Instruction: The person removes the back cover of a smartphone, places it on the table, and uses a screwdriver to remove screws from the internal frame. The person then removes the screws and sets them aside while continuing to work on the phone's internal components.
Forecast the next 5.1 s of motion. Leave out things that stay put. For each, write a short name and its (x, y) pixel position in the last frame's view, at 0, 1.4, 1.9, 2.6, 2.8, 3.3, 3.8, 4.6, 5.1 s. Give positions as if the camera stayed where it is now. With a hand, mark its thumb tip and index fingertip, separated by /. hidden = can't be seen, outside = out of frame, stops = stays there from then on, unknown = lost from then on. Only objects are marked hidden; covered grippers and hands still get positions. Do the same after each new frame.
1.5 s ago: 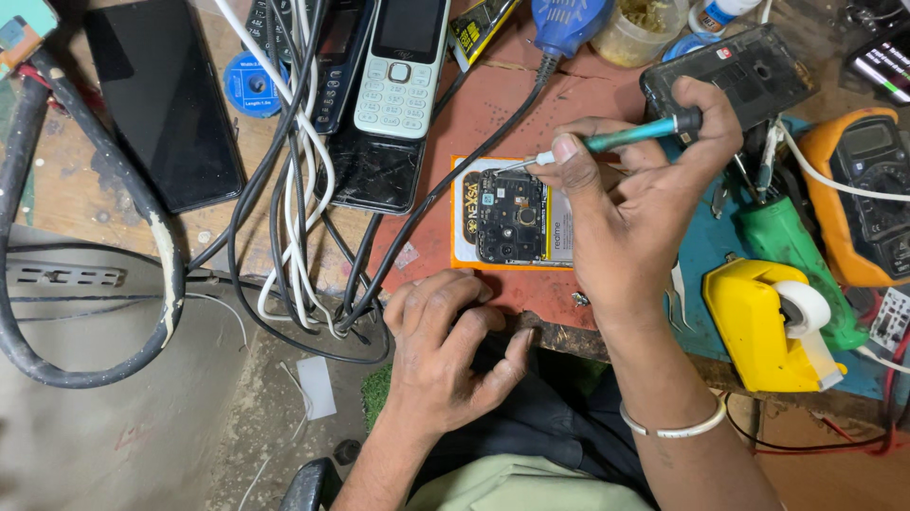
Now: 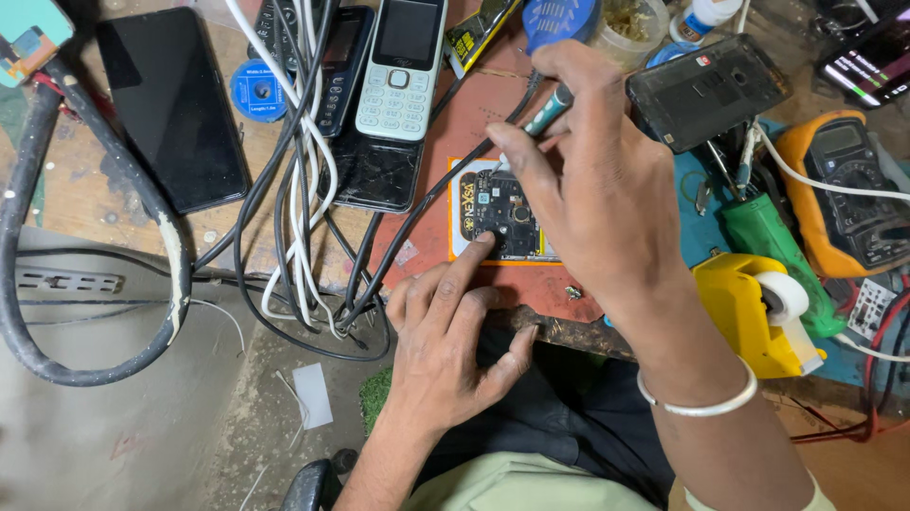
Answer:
green precision screwdriver: (543, 116) (647, 312) (604, 314) (589, 345) (614, 336) (724, 318) (728, 314) (688, 295) (671, 137)
left hand: (527, 337)/(503, 297) (556, 349)/(549, 313) (560, 328)/(549, 299) (537, 292)/(537, 259) (518, 286)/(507, 263) (540, 313)/(532, 281) (584, 339)/(554, 271) (554, 357)/(521, 285) (513, 304)/(460, 237)
right hand: (498, 136)/(550, 51) (604, 322)/(725, 241) (584, 318)/(678, 234) (584, 325)/(656, 275) (604, 309)/(677, 257) (683, 310)/(724, 296) (676, 306)/(751, 287) (648, 300)/(785, 287) (639, 173)/(790, 123)

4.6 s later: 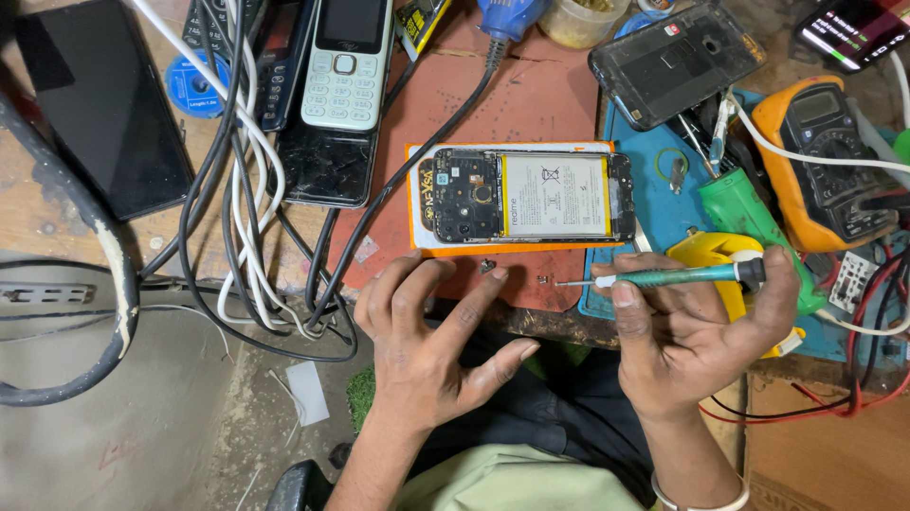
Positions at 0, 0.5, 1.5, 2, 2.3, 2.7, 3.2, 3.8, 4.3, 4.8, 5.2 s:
green precision screwdriver: (668, 277) (642, 113) (591, 117) (533, 104) (530, 97) (673, 214) (661, 254) (639, 257) (665, 235) (613, 152) (561, 163)
left hand: (533, 347)/(495, 275) (488, 295)/(427, 229) (500, 303)/(450, 237) (505, 303)/(465, 227) (503, 302)/(462, 231) (504, 312)/(481, 262) (557, 354)/(538, 288) (556, 356)/(531, 293) (551, 354)/(523, 295) (524, 346)/(481, 298) (528, 344)/(486, 293)
right hand: (629, 284)/(765, 264) (610, 153)/(763, 92) (549, 128)/(676, 61) (498, 130)/(581, 24) (510, 136)/(573, 37) (649, 244)/(769, 141) (612, 275)/(761, 244) (597, 274)/(726, 233) (615, 248)/(769, 217) (568, 176)/(717, 122) (531, 189)/(654, 119)

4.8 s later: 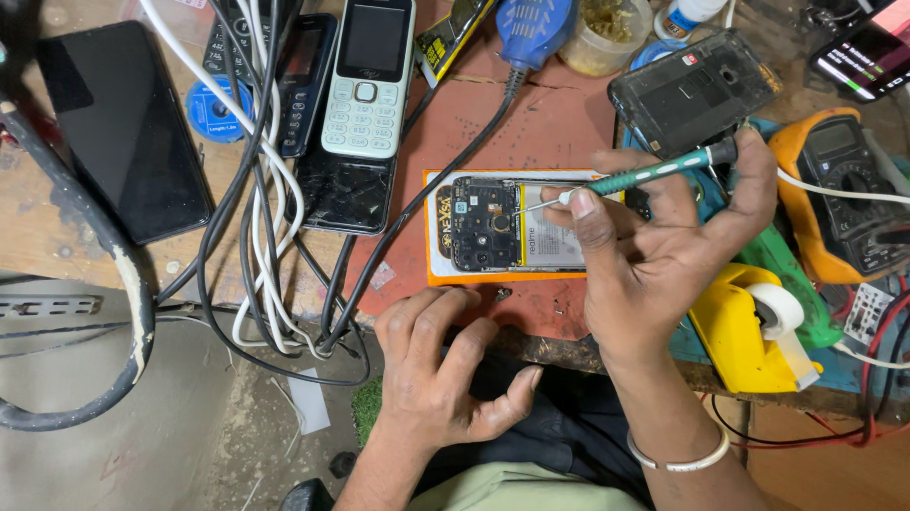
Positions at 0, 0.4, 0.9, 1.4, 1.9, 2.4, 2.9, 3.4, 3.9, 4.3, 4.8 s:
green precision screwdriver: (628, 179) (577, 188) (571, 192) (525, 208) (518, 188) (510, 179) (533, 181) (619, 152) (547, 171) (529, 195) (503, 187)
right hand: (583, 200)/(735, 153) (545, 213)/(672, 149) (539, 214)/(657, 159) (502, 226)/(559, 169) (496, 224)/(573, 145) (489, 223)/(557, 121) (510, 217)/(597, 135) (576, 183)/(730, 103) (515, 203)/(623, 109) (493, 217)/(571, 150) (468, 210)/(524, 123)

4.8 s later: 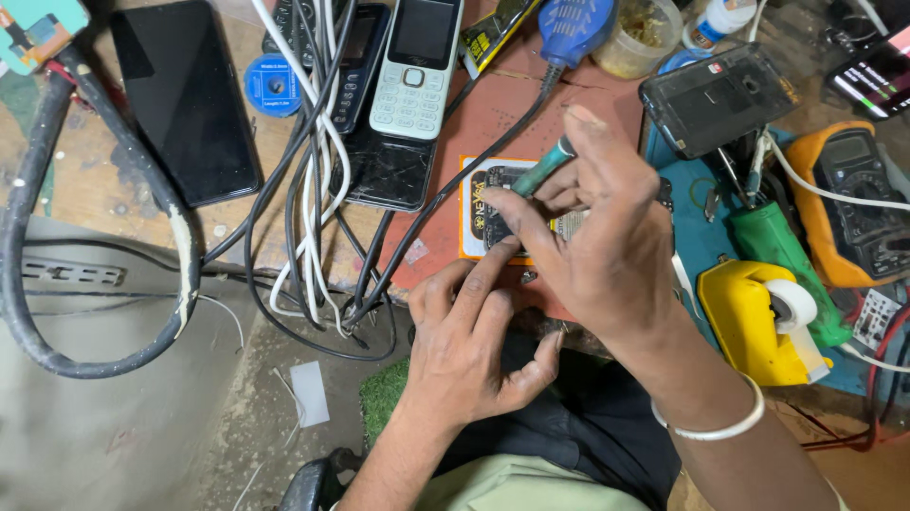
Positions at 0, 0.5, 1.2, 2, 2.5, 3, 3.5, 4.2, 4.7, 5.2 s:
green precision screwdriver: (537, 173) (567, 163) (619, 255) (622, 246) (635, 202) (589, 176) (588, 174) (543, 175) (538, 180) (536, 183)
left hand: (553, 342)/(520, 299) (552, 341)/(522, 300) (528, 302)/(514, 279) (527, 302)/(515, 277) (530, 300)/(518, 275) stops
right hand: (498, 197)/(566, 110) (534, 192)/(641, 114) (585, 273)/(701, 215) (588, 264)/(703, 211) (596, 218)/(732, 171) (555, 195)/(672, 133) (553, 192)/(670, 129) (517, 207)/(589, 144) (516, 217)/(591, 133) (507, 211)/(584, 125)

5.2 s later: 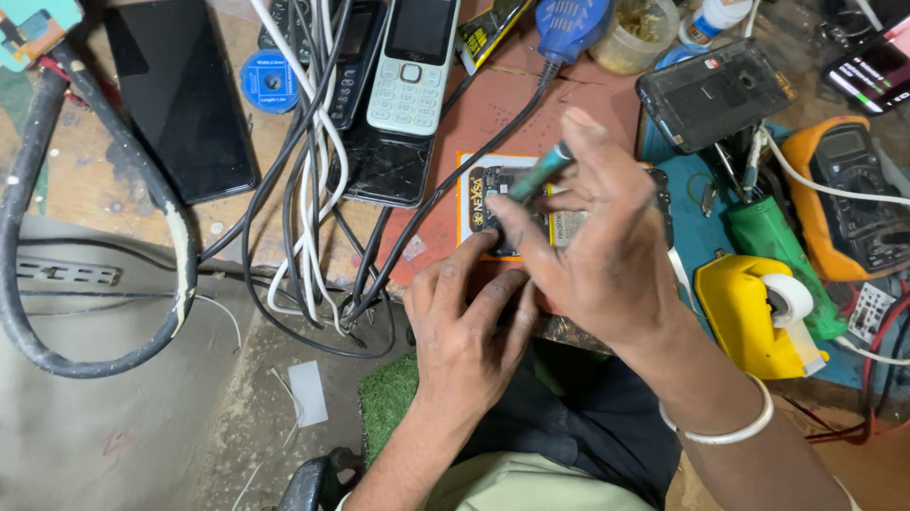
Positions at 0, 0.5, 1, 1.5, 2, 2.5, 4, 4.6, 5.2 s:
green precision screwdriver: (535, 179) (533, 164) (681, 222) (593, 285) (609, 292) (547, 289) (725, 291) (694, 264) (713, 264)
left hand: (533, 298)/(520, 267) (531, 294)/(520, 269) (531, 298)/(520, 268) (528, 300)/(520, 275) (518, 298)/(501, 269) (514, 304)/(504, 270) (591, 352)/(571, 285) (565, 344)/(505, 288) (512, 320)/(468, 303)
right hand: (505, 207)/(582, 119) (504, 197)/(575, 108) (645, 253)/(781, 171) (567, 294)/(657, 194) (570, 295)/(655, 211) (541, 297)/(589, 204) (673, 286)/(805, 294) (646, 273)/(787, 260) (668, 277)/(809, 264)

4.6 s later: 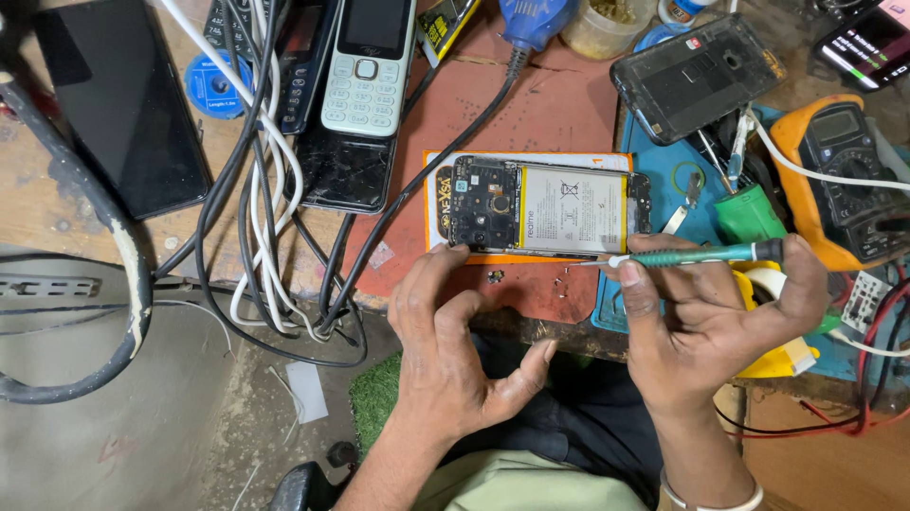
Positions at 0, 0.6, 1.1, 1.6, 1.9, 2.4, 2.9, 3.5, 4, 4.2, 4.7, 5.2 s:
green precision screwdriver: (680, 257) (700, 256) (678, 160) (637, 139) (609, 148) (590, 166) (596, 195) (632, 151) stops
left hand: (549, 344)/(484, 289) (494, 321)/(446, 306) (505, 333)/(463, 314) (510, 345)/(468, 324) stops
right hand: (632, 267)/(775, 252) (654, 270)/(798, 255) (632, 206)/(783, 163) (602, 176)/(719, 131) (583, 187)/(700, 117) (562, 192)/(672, 124) (580, 226)/(682, 139) (601, 189)/(721, 124) (591, 178)/(710, 120) stops

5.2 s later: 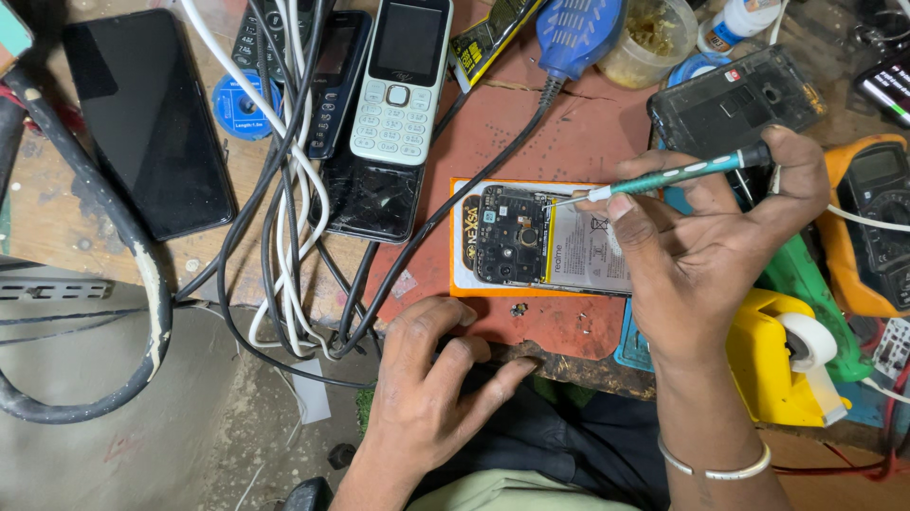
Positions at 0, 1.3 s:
green precision screwdriver: (657, 180) (608, 168)
right hand: (619, 202)/(748, 159) (579, 200)/(678, 138)

